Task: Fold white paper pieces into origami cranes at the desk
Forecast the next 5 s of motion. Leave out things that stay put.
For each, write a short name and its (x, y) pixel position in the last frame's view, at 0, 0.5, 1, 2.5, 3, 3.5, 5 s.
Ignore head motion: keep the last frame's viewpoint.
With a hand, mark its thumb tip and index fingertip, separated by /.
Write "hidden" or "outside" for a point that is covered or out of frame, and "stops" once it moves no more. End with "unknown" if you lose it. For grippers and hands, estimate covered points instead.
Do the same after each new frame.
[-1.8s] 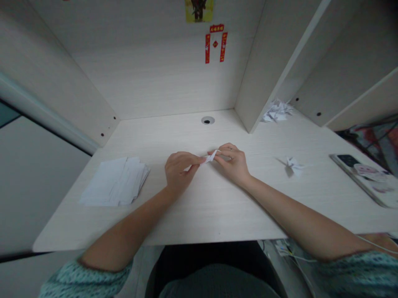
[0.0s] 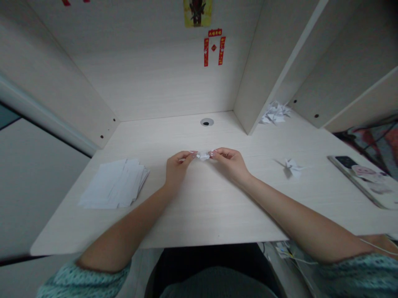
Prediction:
white origami crane: (203, 156) (202, 157) (282, 142) (281, 150) stops
white square paper sheet: hidden hidden hidden hidden (101, 188) (100, 185) (207, 150)
left hand: (196, 153)/(198, 154) (195, 154)/(197, 154) (196, 155)/(198, 156) (125, 173)/(111, 164) (144, 195)/(141, 183) (127, 183)/(125, 185) (205, 169)/(205, 159)
right hand: (210, 154)/(210, 155) (208, 154)/(208, 156) (293, 140)/(293, 141) (210, 169)/(207, 161) (209, 169)/(206, 162) (209, 169)/(206, 161) (217, 151)/(214, 150)

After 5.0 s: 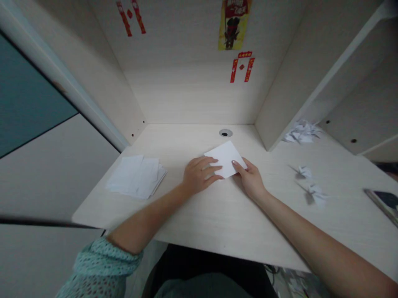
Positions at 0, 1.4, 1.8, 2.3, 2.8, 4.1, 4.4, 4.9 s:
white square paper sheet: (223, 160) (221, 155) (217, 159) (220, 157) (217, 159) (217, 176) stops
left hand: (220, 177)/(220, 167) (208, 160)/(202, 158) (204, 161)/(204, 160) (216, 169)/(209, 149) (215, 169)/(216, 165) (219, 170)/(218, 174) stops
right hand: (233, 162)/(230, 160) (232, 162)/(232, 166) (230, 166)/(231, 159) (229, 172)/(228, 170) (226, 171)/(231, 161) (224, 173)/(221, 167) stops

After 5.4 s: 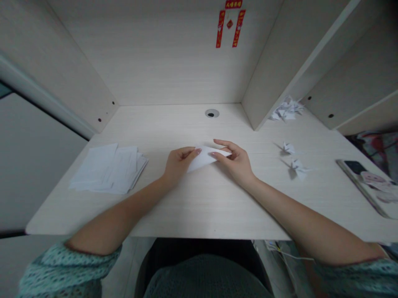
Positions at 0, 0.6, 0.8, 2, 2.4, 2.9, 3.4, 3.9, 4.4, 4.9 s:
left hand: (201, 151)/(200, 158) (196, 147)/(193, 158) (196, 147)/(193, 157) (201, 151)/(192, 164) (202, 152)/(194, 165) (203, 154)/(198, 165) (198, 149)/(193, 161) (205, 154)/(206, 159) (205, 156)/(194, 166) (202, 154)/(199, 162)
right hand: (212, 154)/(213, 142) (217, 148)/(218, 156) (217, 147)/(217, 155) (220, 145)/(220, 155) (212, 152)/(215, 161) (209, 156)/(208, 160) (209, 154)/(211, 162) (210, 155)/(213, 165) (217, 147)/(218, 158) (230, 136)/(222, 143)

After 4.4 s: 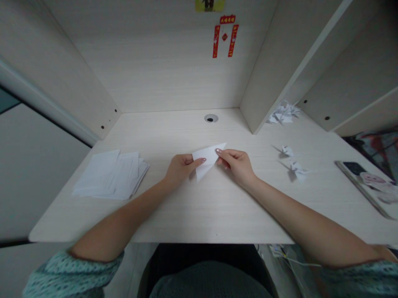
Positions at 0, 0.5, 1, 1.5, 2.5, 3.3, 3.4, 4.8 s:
white square paper sheet: (205, 158) (203, 157) (206, 159) (205, 155) (201, 159) (195, 154) (195, 154) (187, 148)
left hand: (205, 160)/(195, 171) (203, 158)/(200, 166) (205, 160)/(203, 166) (203, 158)/(200, 167) (203, 159)/(197, 168) (197, 153)/(192, 163) (196, 153)/(191, 164) (184, 143)/(184, 153)
right hand: (217, 151)/(218, 162) (229, 141)/(222, 147) (210, 159)/(211, 167) (209, 159)/(212, 171) (205, 168)/(207, 175) (202, 172)/(203, 179) (201, 171)/(203, 179) (205, 167)/(208, 174)

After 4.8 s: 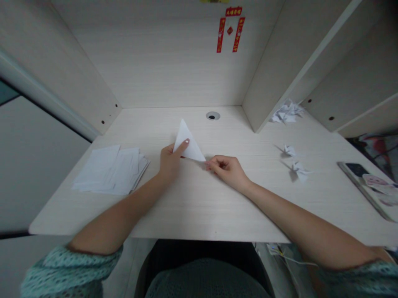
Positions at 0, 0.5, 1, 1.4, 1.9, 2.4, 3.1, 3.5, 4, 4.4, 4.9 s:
white square paper sheet: (187, 145) (198, 152) (200, 148) (200, 148) (200, 148) (207, 148) (205, 147) (202, 152) (204, 144) (205, 144) (203, 156)
left hand: (185, 139)/(184, 149) (201, 152)/(199, 159) (193, 145)/(199, 143) (194, 145)/(198, 139) (193, 146)/(199, 144) (196, 154)/(200, 155) (191, 144)/(191, 143) (188, 143)/(190, 145) (191, 144)/(191, 148) (192, 143)/(191, 153) (198, 148)/(197, 142)
right hand: (206, 164)/(208, 171) (203, 172)/(204, 149) (209, 162)/(204, 147) (209, 161)/(205, 149) (213, 154)/(208, 146) (220, 151)/(221, 141) (223, 157)/(212, 144) (213, 159)/(211, 153) (215, 154)/(216, 153) (218, 150)/(220, 156) (213, 157)/(220, 162)

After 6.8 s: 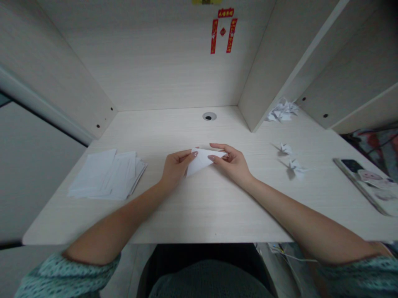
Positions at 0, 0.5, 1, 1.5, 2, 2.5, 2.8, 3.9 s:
white square paper sheet: (201, 159) (199, 157) (198, 156) (199, 156) (198, 157) (207, 162) (186, 143) (207, 153)
left hand: (198, 154)/(200, 150) (194, 151)/(196, 149) (193, 151)/(195, 154) (193, 151)/(196, 153) (194, 151)/(196, 154) (202, 157)/(204, 157) (181, 141)/(182, 148) (206, 163)/(204, 166)
right hand: (210, 158)/(210, 147) (215, 151)/(216, 160) (215, 151)/(215, 159) (217, 151)/(217, 151) (219, 149)/(214, 155) (202, 164)/(207, 169) (204, 163)/(205, 167) (206, 159)/(210, 165)

